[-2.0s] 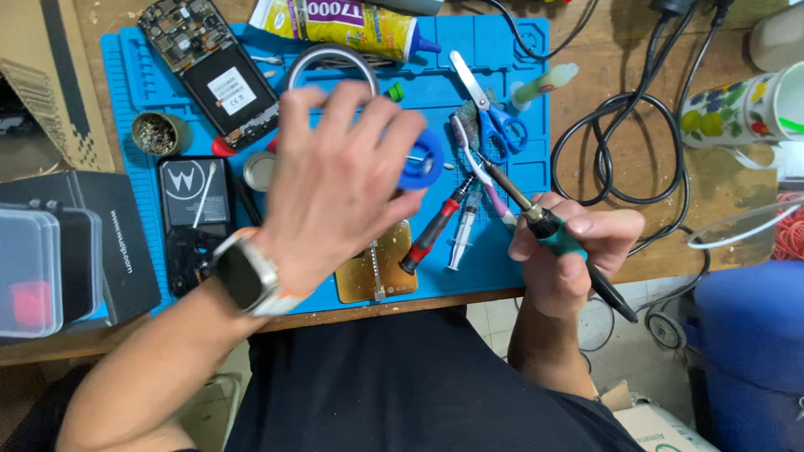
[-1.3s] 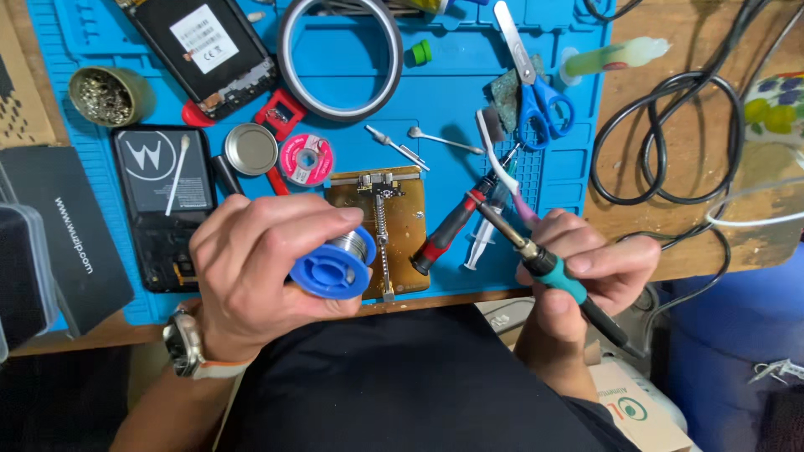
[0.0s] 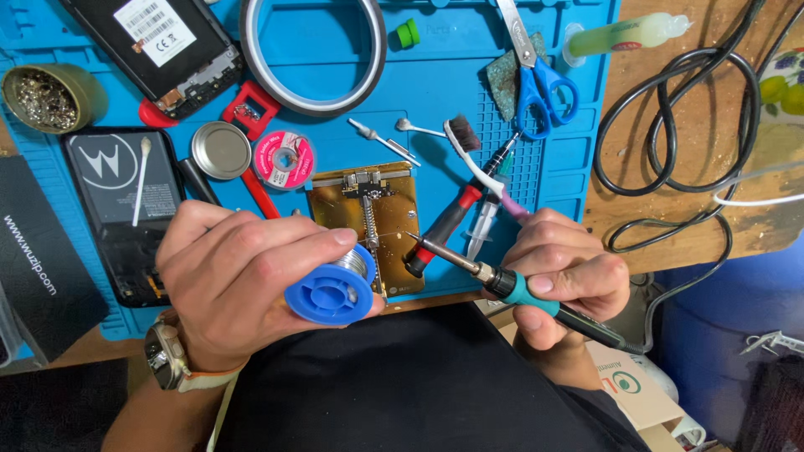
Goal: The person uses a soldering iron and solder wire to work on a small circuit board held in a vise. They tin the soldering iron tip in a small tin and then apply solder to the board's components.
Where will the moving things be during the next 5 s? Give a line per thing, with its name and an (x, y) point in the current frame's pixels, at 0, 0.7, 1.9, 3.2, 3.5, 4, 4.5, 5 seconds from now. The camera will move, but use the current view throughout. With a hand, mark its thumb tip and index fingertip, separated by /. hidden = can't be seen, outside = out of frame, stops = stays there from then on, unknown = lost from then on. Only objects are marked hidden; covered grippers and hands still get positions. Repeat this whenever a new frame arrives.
blue spool of solder wire: (333, 288) (334, 288) (343, 289) (277, 260) stops
black soldering iron with teal grip: (521, 290) (521, 293) (518, 294) (489, 278) stops
left hand: (381, 302)/(346, 232) (384, 300)/(346, 233) (392, 301)/(353, 237) (350, 277)/(269, 206) (348, 275)/(272, 209) (354, 274)/(276, 209) (356, 276)/(275, 209) (352, 270)/(277, 209)
right hand: (526, 309)/(549, 286) (519, 308)/(547, 289) (514, 310)/(542, 290) (475, 292)/(498, 273) (473, 292)/(498, 276) (471, 289)/(497, 274) (468, 291)/(493, 275) (469, 293)/(498, 278)

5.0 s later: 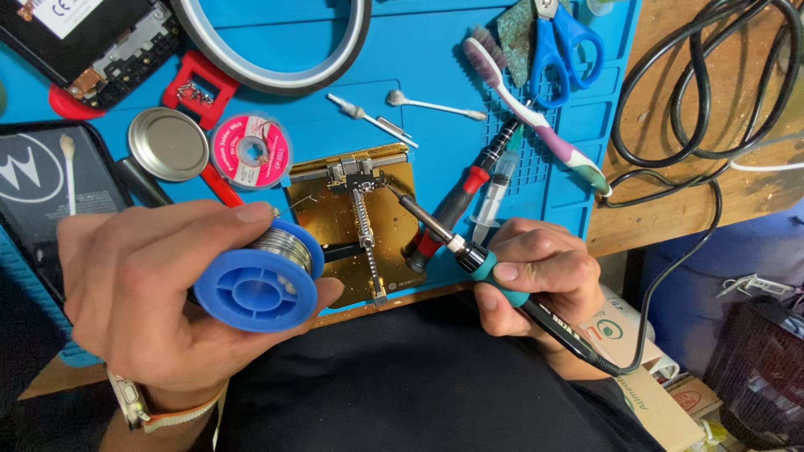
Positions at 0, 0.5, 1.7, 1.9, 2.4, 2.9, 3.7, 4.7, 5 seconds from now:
right hand: (479, 292)/(514, 277) (472, 289)/(503, 276) (470, 288)/(503, 275) (469, 290)/(503, 277) (466, 292)/(500, 282) (464, 293)/(493, 285) (462, 297)/(490, 287) (466, 290)/(495, 283) (465, 294)/(495, 284)

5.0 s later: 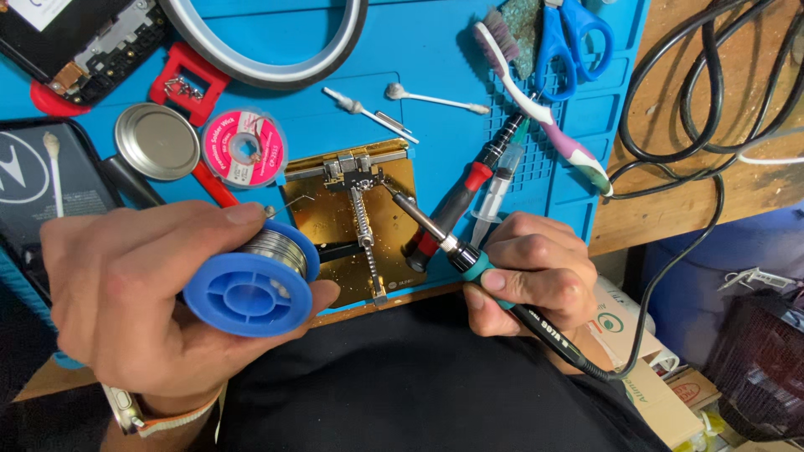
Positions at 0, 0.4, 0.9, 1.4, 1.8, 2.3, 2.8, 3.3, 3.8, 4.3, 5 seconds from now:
blue spool of solder wire: (254, 282) (255, 282) (251, 277) (342, 199) (450, 76) (449, 84) (428, 83) stops
black soldering iron with teal grip: (491, 276) (493, 276) (536, 280) (630, 319) (633, 335) (634, 344) (597, 315) (583, 347) (589, 373) (552, 351) (446, 439)
small brass tin of metal wool: hidden hidden outside outside outside outside outside outside outside (188, 274) (216, 240)
left hand: (345, 296)/(245, 217) (344, 297)/(247, 219) (337, 290)/(232, 218) (405, 232)/(336, 135) (462, 149)/(436, 76) (422, 148)/(428, 131) outside outside outside outside/(48, 407) (212, 362)/(88, 321)
right hand: (465, 293)/(497, 282) (468, 292)/(500, 280) (532, 300)/(563, 281) (659, 354)/(656, 311) (663, 374)/(659, 329) (660, 374)/(656, 335) (578, 339)/(615, 310) (575, 381)/(597, 331) (585, 407)/(601, 362) (550, 392)/(573, 340) outside/(436, 400)

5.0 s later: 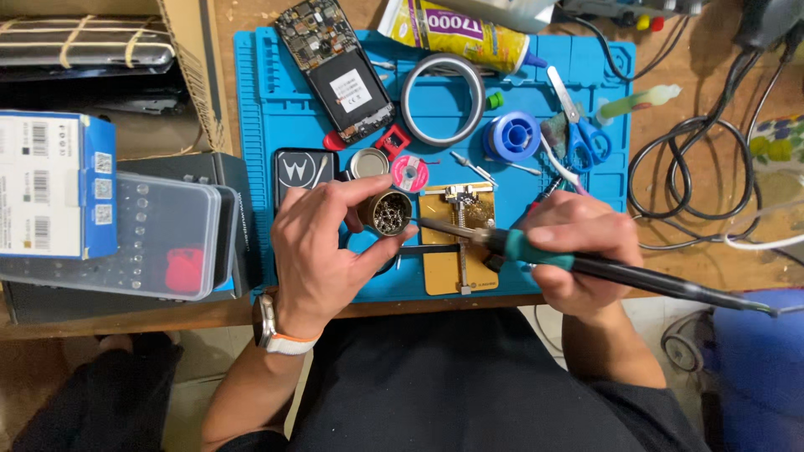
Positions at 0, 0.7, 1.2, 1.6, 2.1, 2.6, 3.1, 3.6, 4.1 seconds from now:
black soldering iron with teal grip: (540, 252) (530, 242) (545, 247) (549, 236) (541, 250) (564, 240) (533, 257) (565, 249) (526, 247)
small brass tin of metal wool: (388, 213) (402, 225) (400, 217) (405, 220) (400, 219) (397, 216) (390, 215) (398, 226) (402, 224)
left hand: (416, 226)/(386, 184) (430, 243)/(412, 197) (426, 235)/(414, 186) (435, 240)/(422, 191) (428, 238)/(413, 191) (428, 235)/(412, 187) (409, 228)/(405, 186) (436, 246)/(409, 201) (433, 244)/(408, 202)
right hand: (543, 268)/(534, 233) (494, 262)/(502, 219) (515, 260)/(514, 226) (527, 249)/(527, 215) (509, 265)/(509, 229) (544, 250)/(540, 220) (492, 272)/(500, 239) (543, 259)/(541, 227) (490, 260)/(493, 228)

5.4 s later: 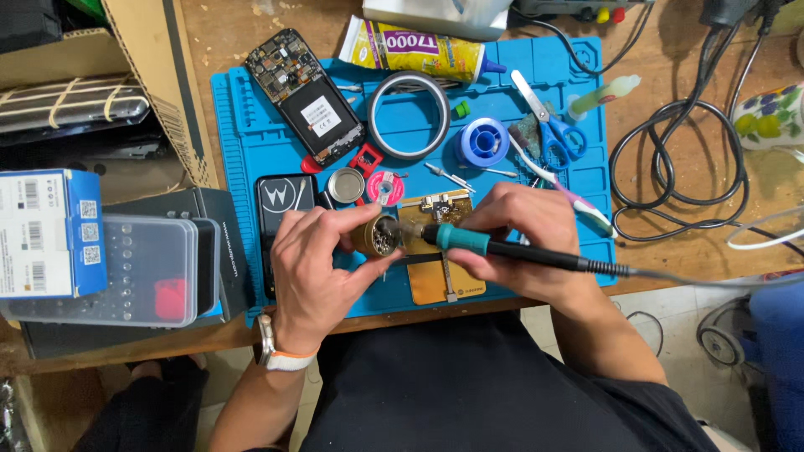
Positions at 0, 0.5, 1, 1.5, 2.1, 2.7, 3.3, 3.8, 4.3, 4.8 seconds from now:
black soldering iron with teal grip: (490, 245) (486, 243) (490, 241) (518, 242) (500, 244) (538, 235) (497, 249) (510, 244) (501, 237) (512, 241)
small brass tin of metal wool: (379, 236) (379, 229) (375, 226) (383, 228) (380, 227) (368, 224) (385, 235) (381, 232) (392, 240) (391, 243)
left hand: (405, 248)/(374, 211) (399, 244)/(372, 204) (392, 251)/(375, 199) (399, 253)/(380, 202) (396, 246)/(378, 201) (387, 240)/(353, 204) (406, 254)/(374, 211) (401, 247)/(371, 208) (409, 255)/(388, 215) (408, 266)/(388, 216)
right hand: (449, 257)/(469, 236) (450, 253)/(458, 225) (457, 251)/(454, 231) (491, 257)/(486, 232) (459, 260)/(471, 222) (517, 247)/(517, 214) (462, 260)/(466, 228) (475, 259)/(482, 228) (460, 256)/(466, 227) (468, 257)/(491, 232)

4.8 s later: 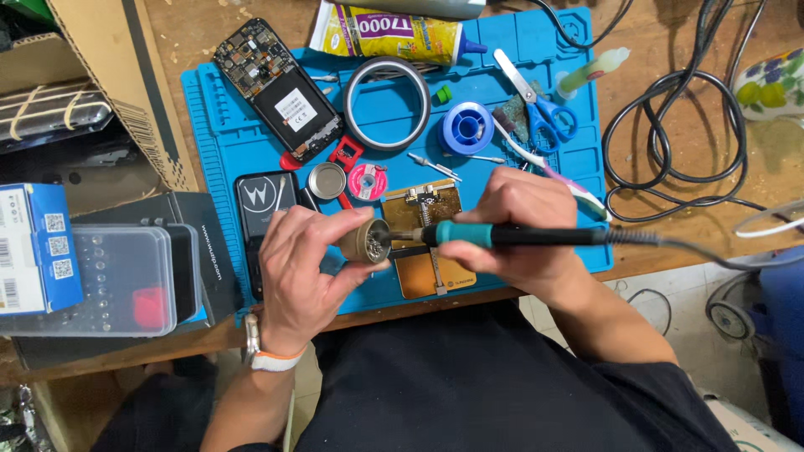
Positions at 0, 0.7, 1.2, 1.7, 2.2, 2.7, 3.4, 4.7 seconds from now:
black soldering iron with teal grip: (491, 235) (468, 242) (482, 236) (464, 245) (465, 238) (466, 242) (475, 247) (483, 246)
small brass tin of metal wool: (368, 241) (349, 227) (361, 232) (347, 224) (348, 224) (348, 222) (353, 237) (358, 235)
left hand: (386, 265)/(364, 213) (368, 252)/(347, 200) (383, 256)/(358, 205) (370, 244)/(342, 195) (373, 240)/(334, 202) (369, 245)/(351, 189) (364, 267)/(360, 207) (378, 258)/(347, 208)
right hand: (445, 254)/(470, 225) (425, 258)/(429, 231) (432, 256)/(459, 224) (418, 263)/(427, 234) (436, 255)/(436, 226) (433, 252)/(425, 232) (448, 264)/(437, 244) (447, 262)/(446, 240)

